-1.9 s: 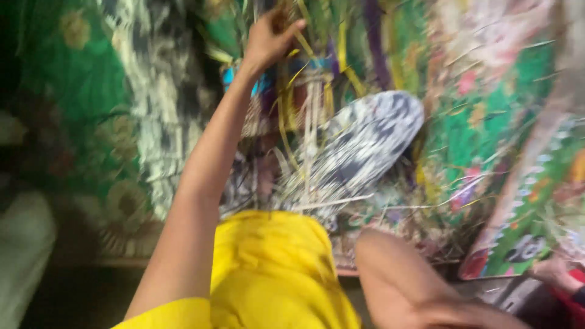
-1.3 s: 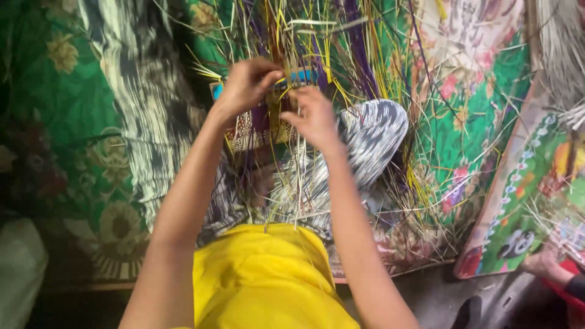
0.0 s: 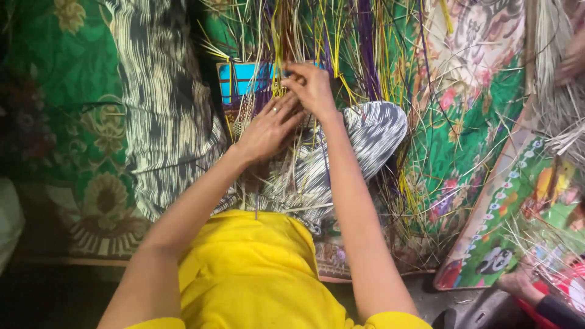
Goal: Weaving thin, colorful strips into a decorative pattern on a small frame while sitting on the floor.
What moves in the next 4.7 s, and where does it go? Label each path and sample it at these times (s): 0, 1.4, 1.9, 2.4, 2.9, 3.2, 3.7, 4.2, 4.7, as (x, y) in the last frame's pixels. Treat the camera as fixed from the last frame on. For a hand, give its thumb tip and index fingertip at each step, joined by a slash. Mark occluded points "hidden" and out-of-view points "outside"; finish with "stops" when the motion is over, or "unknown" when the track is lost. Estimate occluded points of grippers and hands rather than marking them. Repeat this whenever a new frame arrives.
left hand: (293, 135)/(304, 113) (311, 91)/(314, 54) (307, 85)/(309, 82) (318, 84)/(307, 87) (309, 83)/(303, 85) (310, 84)/(305, 86) (309, 94)/(307, 87) (320, 83)/(309, 86) (310, 85)/(311, 71)
right hand: (282, 84)/(285, 72) (337, 85)/(329, 78) (317, 70)/(312, 55) (319, 109)/(321, 98) (323, 108)/(329, 106) (316, 102)/(318, 106) (344, 50)/(349, 41) (315, 108)/(316, 103) (321, 107)/(326, 104)

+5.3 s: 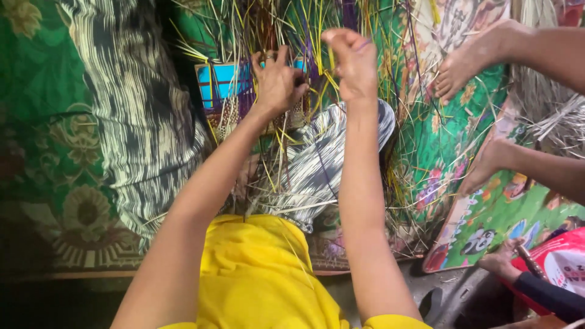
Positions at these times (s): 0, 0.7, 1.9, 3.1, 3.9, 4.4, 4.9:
left hand: (301, 89)/(300, 86) (302, 83)/(302, 82) (306, 89)/(305, 83) (309, 79)/(304, 71) (289, 82)/(299, 71) (310, 84)/(309, 69) (313, 67)/(306, 68)
right hand: (329, 39)/(328, 34) (327, 43)/(338, 53) (324, 50)/(323, 50) (326, 93)/(326, 88) (317, 99)/(317, 98) (316, 113)/(313, 112) (333, 101)/(325, 92)

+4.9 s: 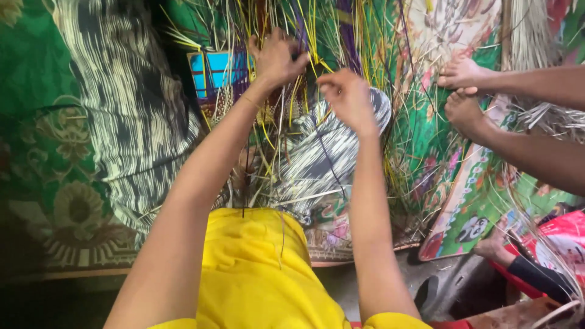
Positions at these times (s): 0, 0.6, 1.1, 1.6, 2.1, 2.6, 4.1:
left hand: (306, 57)/(298, 58) (305, 57)/(296, 59) (304, 56)/(294, 58) (311, 75)/(296, 41) (304, 77)/(298, 38) (300, 59)/(292, 37) (279, 85)/(271, 87)
right hand: (327, 91)/(319, 82) (398, 25)/outside (310, 103)/(309, 99) (309, 127)/(301, 128) outside (315, 100)/(315, 94) (288, 102)/(286, 102)

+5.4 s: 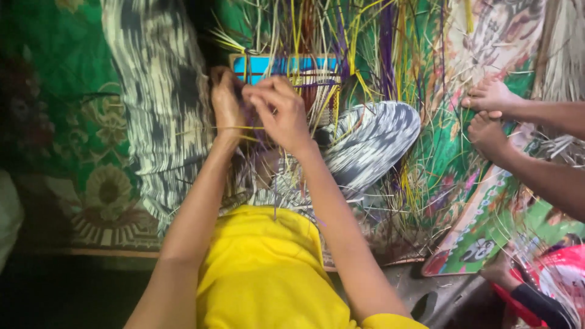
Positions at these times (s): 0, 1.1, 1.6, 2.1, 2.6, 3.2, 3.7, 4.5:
small blue weaving frame with colorful woven strips: (285, 94) (287, 94) (286, 94) (291, 93) (301, 93) (292, 107) (291, 98) (294, 94)
left hand: (245, 86)/(239, 84) (240, 92)/(216, 70) (235, 86)/(228, 69) (235, 66)/(241, 63) (254, 73)/(254, 62) (265, 95)/(263, 83) (241, 72)/(248, 62) (255, 88)/(236, 57)
right hand: (250, 97)/(244, 93) (242, 93)/(240, 87) (276, 79)/(267, 68) (319, 83)/(316, 73) (284, 44)/(274, 33) (285, 70)/(262, 66) (263, 40)/(274, 67) (352, 96)/(350, 93)

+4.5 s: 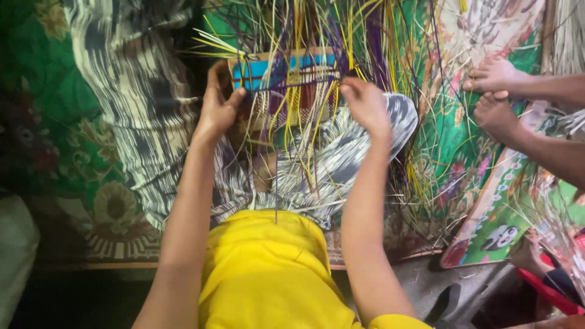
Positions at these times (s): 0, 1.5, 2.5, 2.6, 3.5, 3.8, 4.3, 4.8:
left hand: (247, 90)/(225, 61) (248, 91)/(240, 91) (247, 85)/(255, 82) (246, 83)/(252, 82) (249, 87)/(254, 88) (248, 84)/(250, 83) (249, 83)/(249, 80) (254, 87)/(255, 86)
right hand: (344, 87)/(343, 84) (331, 76)/(335, 74) (273, 81)/(271, 81) (269, 83)/(271, 79) (263, 106)/(258, 108) (265, 108)/(257, 106) (260, 124)/(253, 123) (251, 122)/(250, 119)

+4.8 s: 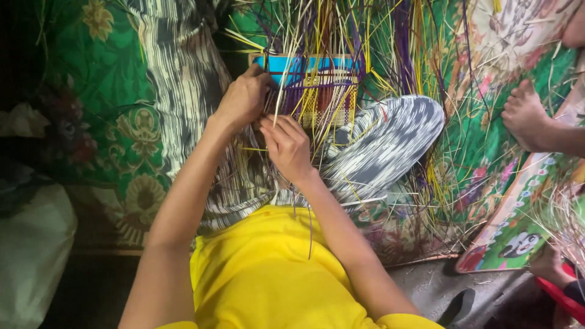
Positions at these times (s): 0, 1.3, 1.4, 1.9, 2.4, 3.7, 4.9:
small blue weaving frame with colorful woven strips: (304, 94) (304, 84) (304, 83) (299, 87) stops
right hand: (262, 126)/(260, 123) (280, 87)/(279, 95) (281, 69)/(278, 77) (285, 75)/(284, 73) (271, 82)/(271, 77) (265, 97)/(267, 97) (282, 64)/(280, 70)

